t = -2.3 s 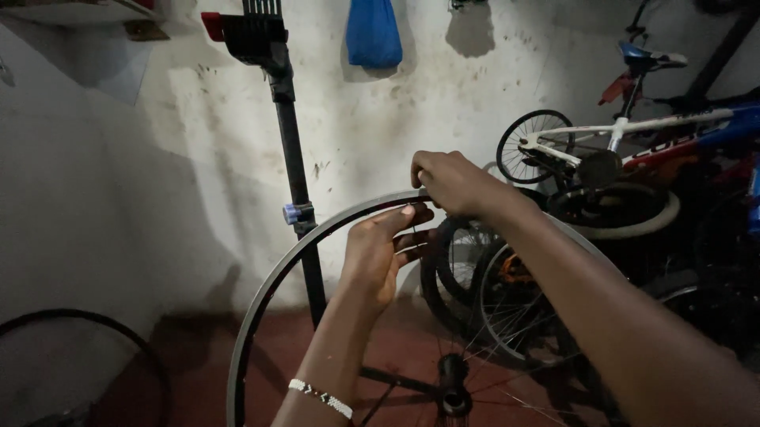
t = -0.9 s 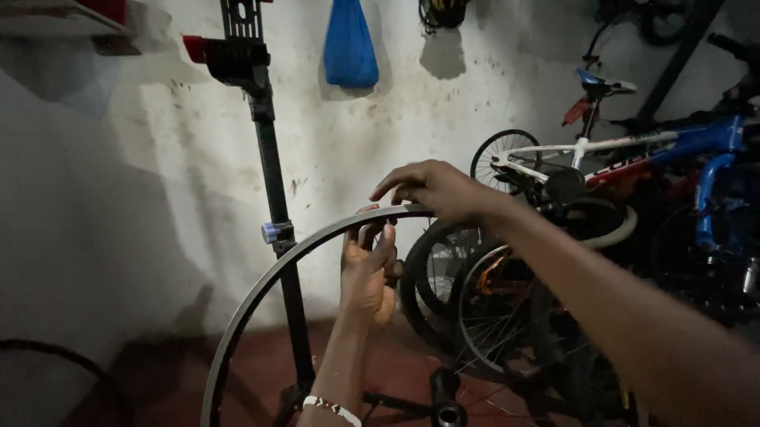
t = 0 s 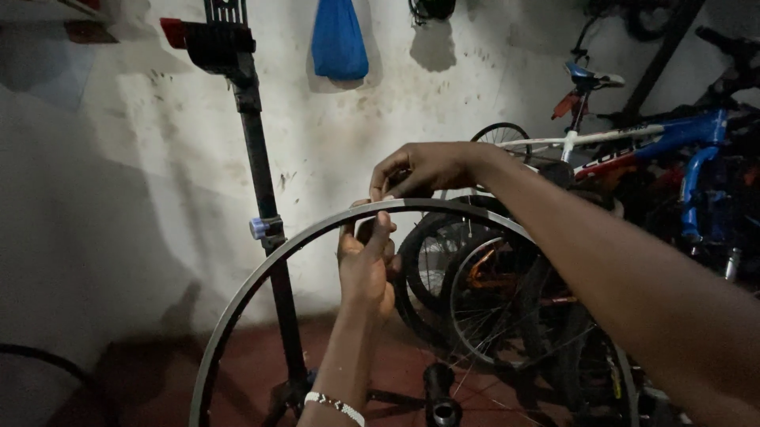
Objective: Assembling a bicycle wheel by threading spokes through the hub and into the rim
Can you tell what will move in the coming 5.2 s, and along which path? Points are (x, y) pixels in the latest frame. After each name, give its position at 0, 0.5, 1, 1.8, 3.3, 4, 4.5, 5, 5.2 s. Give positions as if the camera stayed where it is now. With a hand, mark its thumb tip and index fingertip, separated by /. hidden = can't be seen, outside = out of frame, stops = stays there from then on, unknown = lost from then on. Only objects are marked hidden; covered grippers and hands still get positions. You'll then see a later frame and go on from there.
partly laced bicycle wheel with silver rim: (416, 330) (418, 338) (426, 348) (428, 353) (427, 357) (421, 354) (419, 344) (417, 341) (414, 334)
black wheel hub: (442, 396) (432, 393) (443, 402) (444, 406) (446, 413) (449, 420) (450, 421) (450, 425) hidden
thin metal spoke: hidden hidden hidden (412, 305) (431, 285) (428, 291) (426, 292) stops
left hand: (384, 211)/(374, 207) (387, 217)/(372, 203) (386, 220)/(366, 207) (376, 227)/(366, 210) (428, 291)/(434, 321) (442, 328)/(437, 350) (436, 331)/(432, 358) (430, 334)/(438, 348) (432, 337)/(428, 363)
right hand: (380, 208)/(371, 204) (385, 208)/(375, 202) (387, 211)/(378, 209) (395, 195)/(394, 197) (426, 217)/(417, 214) (416, 212)/(418, 217) (415, 210)/(415, 218) (405, 228)/(406, 240) (418, 209)/(410, 217)

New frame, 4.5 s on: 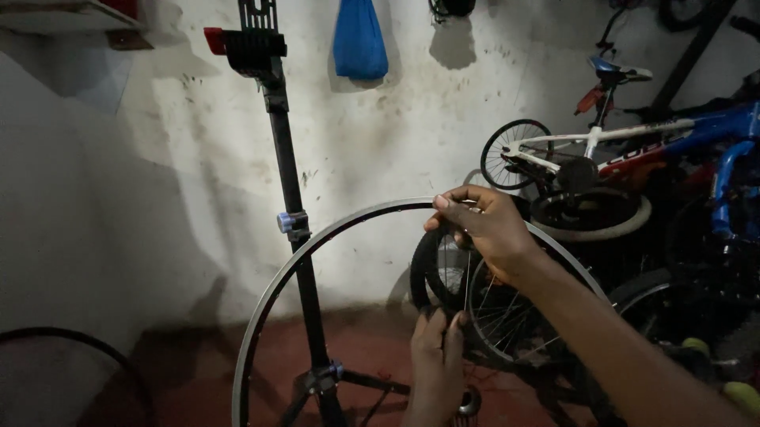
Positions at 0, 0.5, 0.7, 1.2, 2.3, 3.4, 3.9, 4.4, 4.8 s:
partly laced bicycle wheel with silver rim: (439, 327) (438, 325) (435, 318) (434, 310) (436, 312) (437, 315) stops
thin metal spoke: (446, 279) (438, 283) (441, 281) (442, 281) (443, 282) (436, 287) stops
left hand: (456, 317)/(452, 343) (450, 320)/(457, 333) (451, 323)/(448, 348) (456, 324)/(451, 340) (453, 325)/(448, 344) (447, 324)/(438, 351) stops
right hand: (436, 200)/(436, 208) (426, 217)/(427, 228) (439, 199)/(431, 207) (437, 204)/(428, 215) (438, 199)/(431, 215) (431, 224)/(445, 218) (429, 226)/(435, 219) (424, 230)/(414, 217) (426, 230)/(418, 221)

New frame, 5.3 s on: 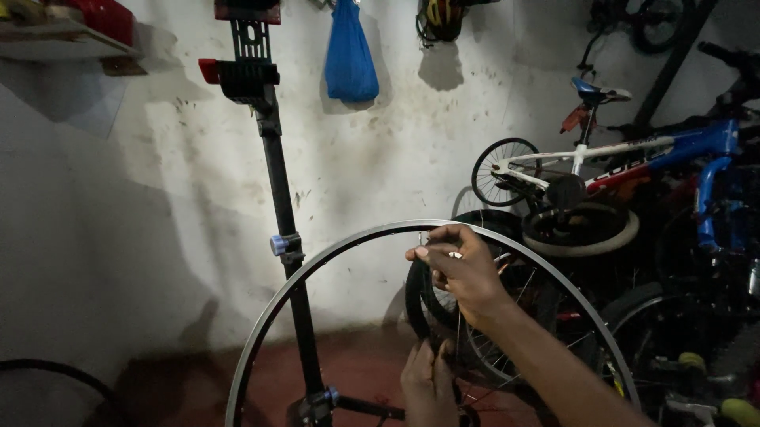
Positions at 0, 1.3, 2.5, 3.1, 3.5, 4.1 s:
partly laced bicycle wheel with silver rim: (433, 337) (417, 317) (410, 312) (432, 306) (442, 307) (436, 308)
thin metal spoke: (430, 308) hidden (402, 265) (380, 286) stops
left hand: (444, 346)/(443, 369) (413, 379)/(403, 392) (405, 242)/(416, 250) (398, 321)/(416, 324) (393, 350)/(396, 340) (349, 237)/(365, 235)
right hand: (420, 249)/(435, 243) (442, 221)/(430, 204) (423, 203)/(409, 187) (380, 220)/(373, 207) (391, 269)/(409, 260) (407, 328)/(405, 317)

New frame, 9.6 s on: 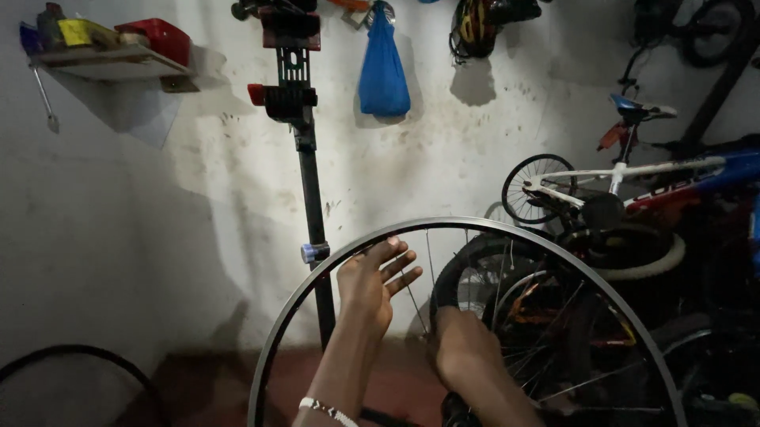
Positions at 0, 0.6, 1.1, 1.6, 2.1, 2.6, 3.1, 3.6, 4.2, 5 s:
partly laced bicycle wheel with silver rim: (465, 334) (465, 332) (465, 331) (465, 339) (467, 337) (469, 336) (470, 336) (473, 333) (459, 341) (449, 337)
thin metal spoke: (416, 306) (415, 305) (419, 303) (419, 308) (418, 306) (415, 307) (415, 308) (395, 321) hidden hidden
left hand: (395, 238)/(397, 244) (393, 240)/(397, 243) (399, 244)/(403, 242) (400, 241)/(399, 243) (397, 242)/(395, 243) (388, 244)/(397, 242) (398, 257)/(415, 277) (427, 319)/(444, 322) (468, 349)/(468, 331) (465, 363)/(460, 344)
right hand: (436, 339)/(438, 344) (424, 339)/(437, 343) (439, 341)/(443, 342) (435, 342)/(442, 338) (420, 342)/(441, 343) (437, 346)/(439, 340) (435, 344)/(440, 344) (435, 350)/(415, 329) (402, 241)/(406, 214) (393, 251)/(388, 240)

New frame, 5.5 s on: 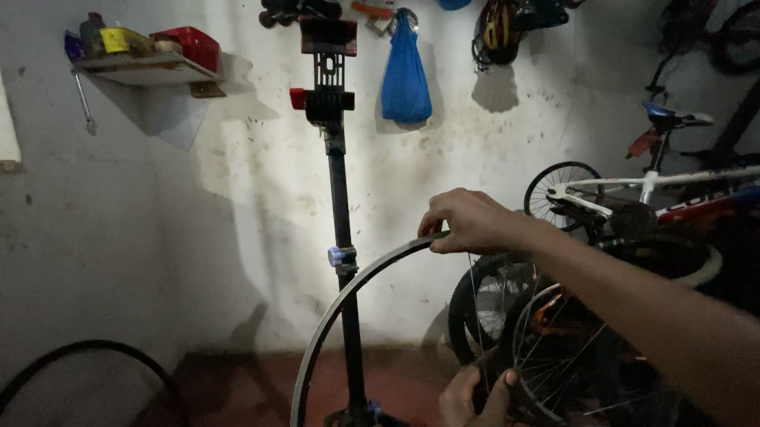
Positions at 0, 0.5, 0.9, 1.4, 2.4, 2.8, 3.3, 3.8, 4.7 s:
partly laced bicycle wheel with silver rim: (492, 339) (493, 343) (490, 345) (488, 344) (492, 348) (492, 349) (490, 347) (496, 354) (501, 364)
black wheel hub: hidden hidden hidden (489, 416) (492, 422) (491, 420) outside outside outside
thin metal spoke: hidden hidden (444, 318) (445, 322) (443, 333) (443, 315) (459, 317) (475, 319) (478, 324)
left hand: (508, 370)/(504, 352) (502, 367)/(502, 362) (433, 270)/(431, 265) (436, 252)/(423, 249) (434, 251)/(437, 250) (444, 275)/(450, 279) (509, 334)/(478, 345) (476, 344)/(489, 334) (493, 350)/(494, 341)
right hand: (434, 246)/(423, 240) (437, 251)/(432, 242) (434, 250)/(432, 248) (435, 240)/(421, 242) (440, 244)/(428, 241) (431, 228)/(434, 235) (462, 203)/(460, 211) (485, 255)/(479, 262) (490, 266)/(483, 268)

